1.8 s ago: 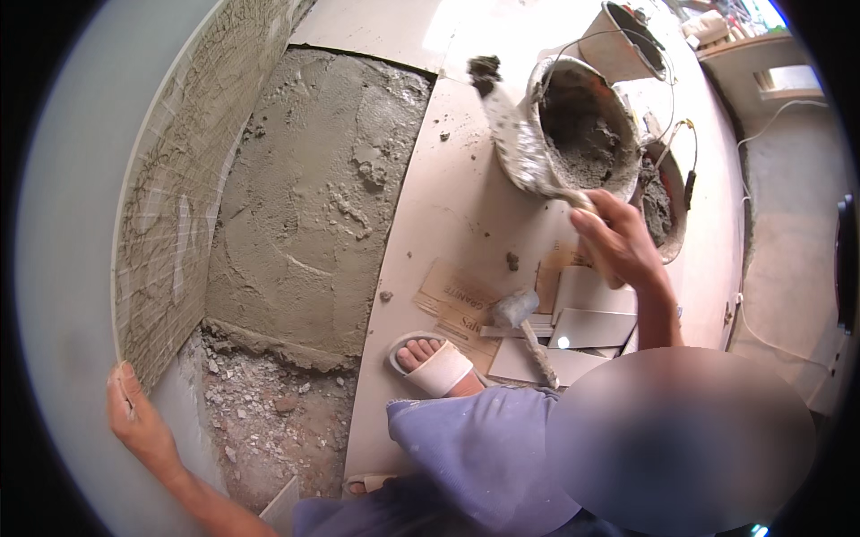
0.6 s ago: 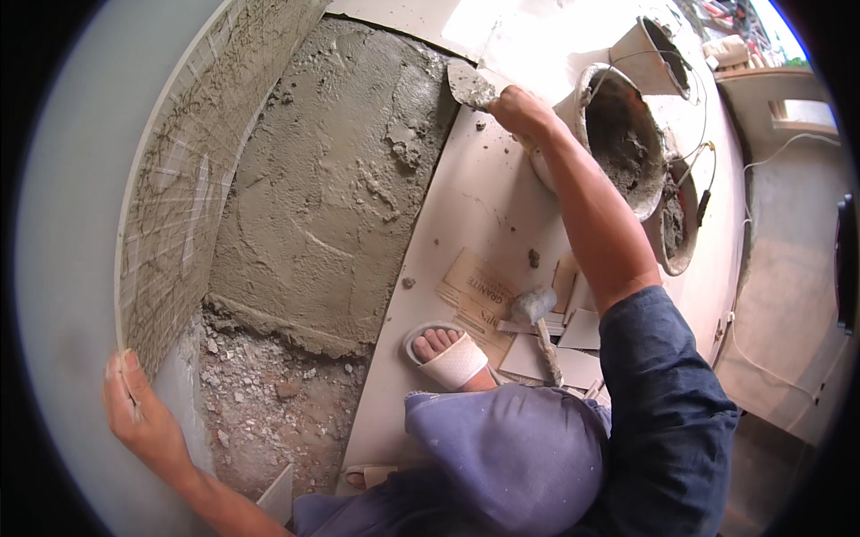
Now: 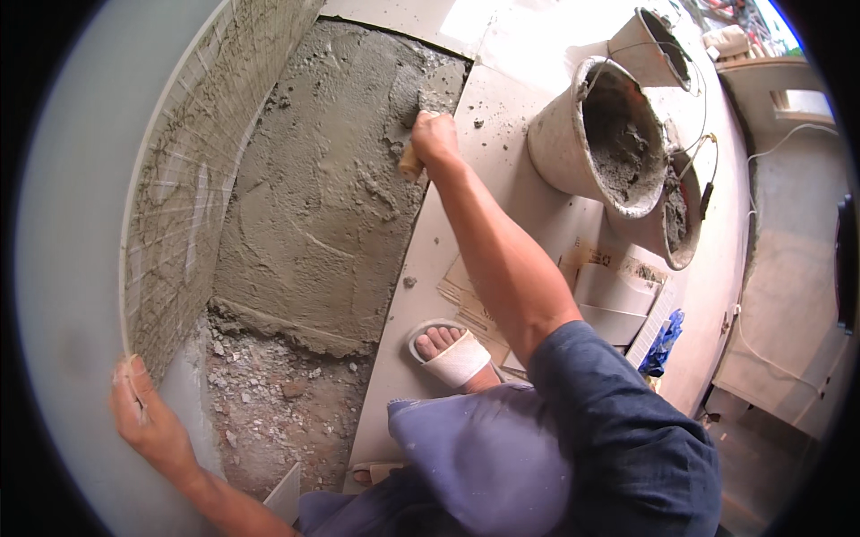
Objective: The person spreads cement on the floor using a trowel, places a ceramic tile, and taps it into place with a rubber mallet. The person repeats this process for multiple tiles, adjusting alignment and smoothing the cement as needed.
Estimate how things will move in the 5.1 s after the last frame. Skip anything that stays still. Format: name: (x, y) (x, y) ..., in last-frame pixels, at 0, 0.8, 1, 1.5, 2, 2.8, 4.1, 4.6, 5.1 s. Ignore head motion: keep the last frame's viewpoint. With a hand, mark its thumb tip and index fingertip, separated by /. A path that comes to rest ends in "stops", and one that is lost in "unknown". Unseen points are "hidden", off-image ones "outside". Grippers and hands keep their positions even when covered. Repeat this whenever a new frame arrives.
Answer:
steel trowel with wooden handle: (430, 107) (501, 95) (665, 158) (623, 148) (646, 167) (455, 95) (426, 100) (426, 95) (395, 163)
large beige ceramic tile: (198, 141) (198, 146) (209, 131) (221, 120) (203, 127) (195, 141) (192, 149) (190, 153) (182, 155)
right hand: (419, 113)/(428, 125) (542, 149)/(552, 139) (683, 201)/(687, 186) (641, 176)/(647, 174) (670, 213)/(664, 204) (455, 104)/(461, 126) (425, 111)/(436, 132) (422, 110)/(432, 125) (418, 195)/(437, 192)

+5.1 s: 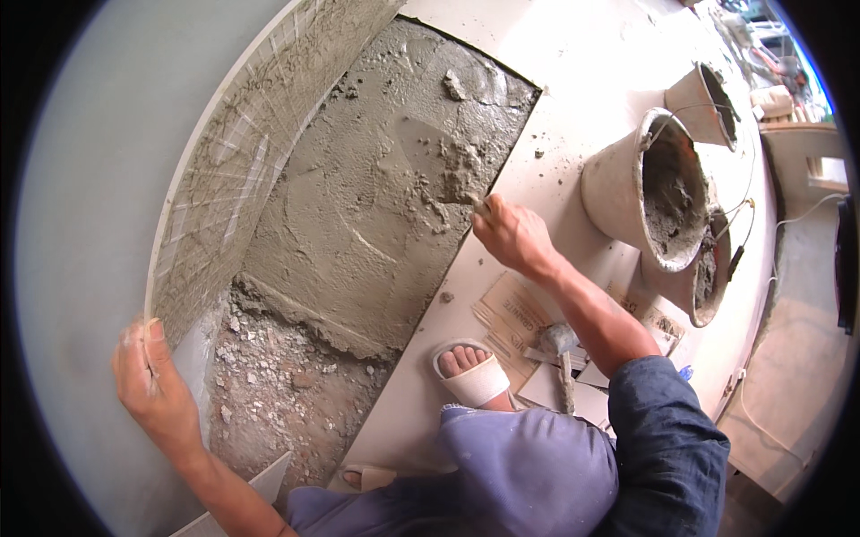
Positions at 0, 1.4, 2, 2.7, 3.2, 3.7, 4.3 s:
steel trowel with wooden handle: (454, 177) (677, 222) stops
large beige ceramic tile: (246, 121) (270, 123) (376, 159) (399, 180) (397, 172) (395, 172) (403, 165)
left hand: (150, 331)/(144, 322) (176, 326)/(170, 322) (326, 363)/(309, 350) (314, 338)/(286, 330) (343, 325)/(326, 332) (342, 317)/(340, 334) (384, 352)/(365, 313)
right hand: (475, 214)/(492, 214) (600, 223)/(590, 223) (361, 252)/(373, 275) (424, 274)/(436, 296) (438, 272)/(446, 293) (438, 271)/(444, 292) (415, 282)/(422, 302)

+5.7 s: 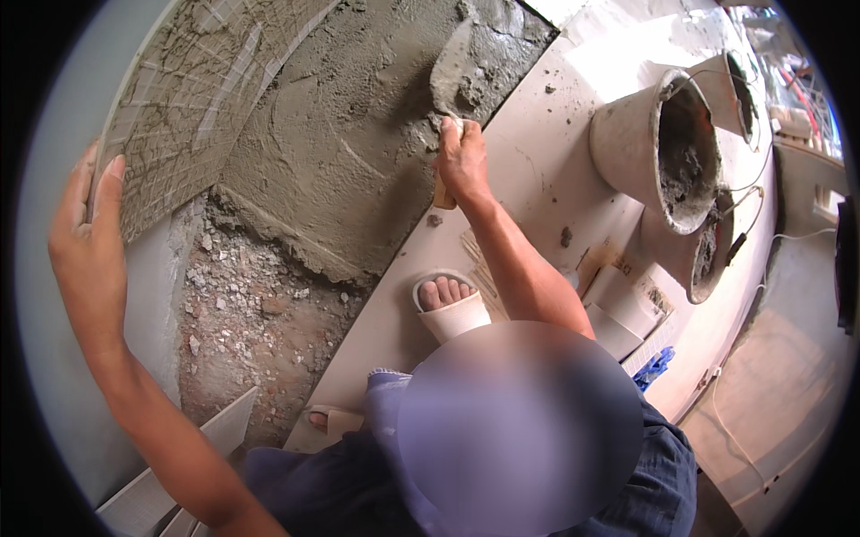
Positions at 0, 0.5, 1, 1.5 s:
steel trowel with wooden handle: (447, 105) (477, 126) (499, 106) (431, 168)
right hand: (451, 121)/(455, 133) (470, 148)/(466, 165) (499, 121)/(495, 138) (434, 199)/(432, 208)

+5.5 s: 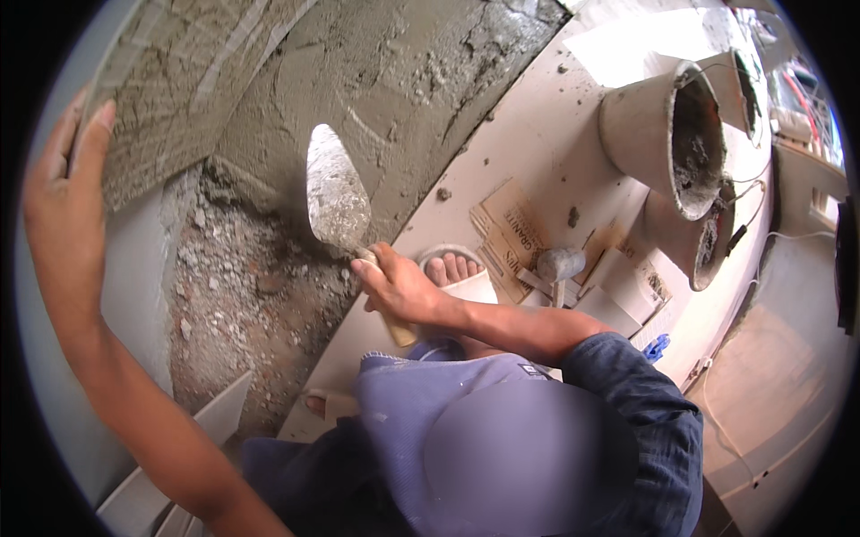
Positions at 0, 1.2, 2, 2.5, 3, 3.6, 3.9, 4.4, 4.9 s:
steel trowel with wooden handle: (347, 226) (443, 62) outside (595, 7) (622, 6) (723, 173) (709, 174) (685, 178) (685, 178)
large beige ceramic tile: (195, 60) outside (233, 10) (213, 28) (213, 40) (242, 18) (280, 1) (384, 41) (390, 60)
left hand: (106, 109)/(89, 90) (97, 161)/(91, 142) (97, 201)/(85, 193) (91, 186)/(78, 181) (92, 170)/(88, 158) (127, 122)/(116, 98) (160, 130)/(151, 98) (378, 231)/(356, 192) (335, 226)/(331, 254)
right hand: (361, 259)/(372, 257) (485, 93)/(499, 105) outside (620, 40)/(626, 45) (654, 36)/(659, 43) (725, 213)/(734, 208) (669, 19)/(624, 36) (468, 79)/(463, 114) (458, 130)/(454, 150)

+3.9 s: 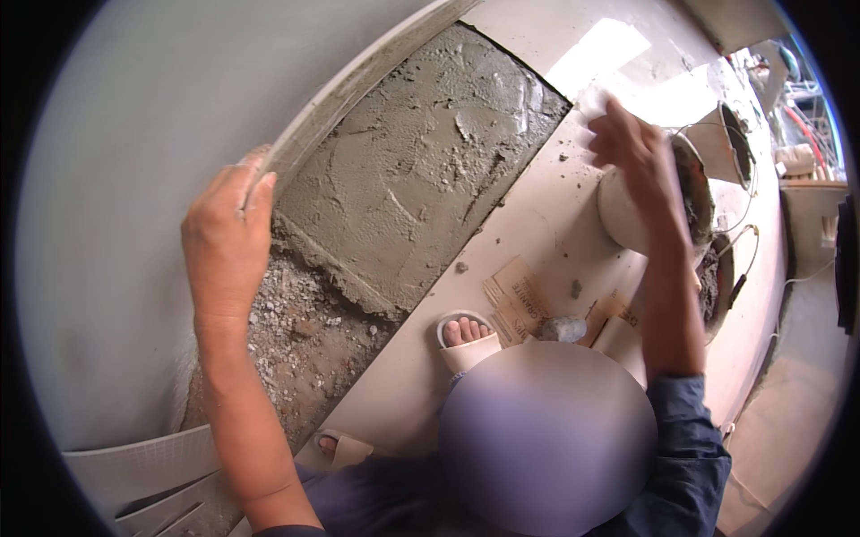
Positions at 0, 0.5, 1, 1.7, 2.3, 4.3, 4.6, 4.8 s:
steel trowel with wooden handle: (695, 231) (674, 240) stops
large beige ceramic tile: (343, 94) (427, 134) (432, 147) (439, 146) (433, 151) (398, 187) stops
cement bucket with yellow handle: (723, 144) (723, 144) (723, 144) (723, 144) (723, 144) hidden (529, 56) (315, 257)
left hand: (267, 175)/(259, 150) (407, 286)/(392, 253) (369, 287)/(363, 311) (369, 285)/(357, 302) (338, 260)/(325, 262) (576, 210)/(563, 187) (388, 276)/(386, 247) (198, 374)/(237, 293)
right hand: (616, 104)/(592, 125) (479, 172)/(476, 199) (476, 214)/(473, 232) (472, 215)/(469, 236) (474, 201)/(477, 231) unknown

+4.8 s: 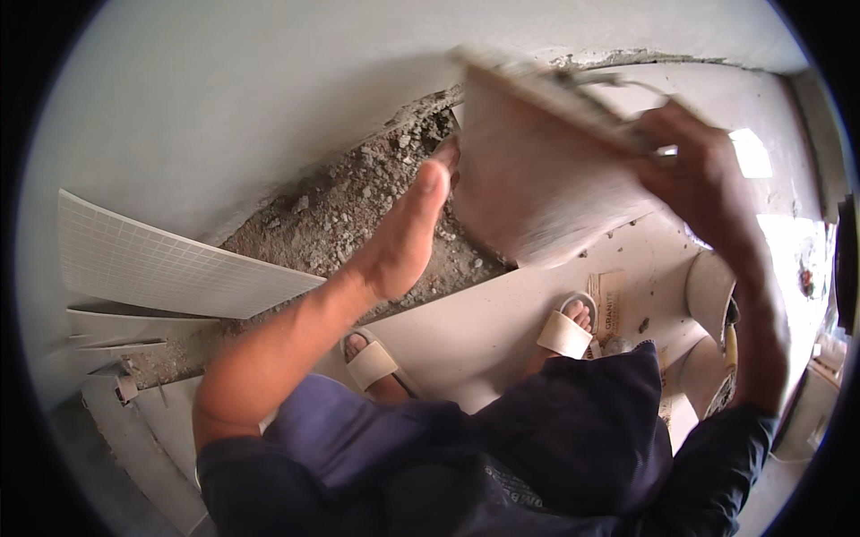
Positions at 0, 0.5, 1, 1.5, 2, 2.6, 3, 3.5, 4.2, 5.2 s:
steel trowel with wooden handle: (731, 338) (731, 338) (731, 338) (738, 329) (773, 263) (462, 145) (477, 248) (456, 211) (452, 225) (350, 234)
cement bucket with yellow handle: (544, 161) (409, 205) (371, 208) (384, 209) (385, 208) (456, 213) (449, 215) (418, 220) (404, 228) (369, 205)
left hand: (414, 171)/(441, 145) (318, 209)/(321, 190) (275, 199)/(284, 202) (362, 317)/(349, 251) (305, 215)/(295, 206) (395, 148)/(394, 146) (392, 151)/(390, 144) (383, 159)/(378, 143) (353, 178)/(350, 163) (292, 171)/(296, 163)
right hand: (646, 155)/(639, 131) (424, 333)/(422, 300) (652, 371)/(650, 379) (736, 346)/(742, 342) (752, 369)/(764, 348) (518, 176)/(479, 139) (505, 291)/(526, 265) (487, 252)/(494, 231) (494, 291)/(500, 263) (379, 291)/(387, 276)

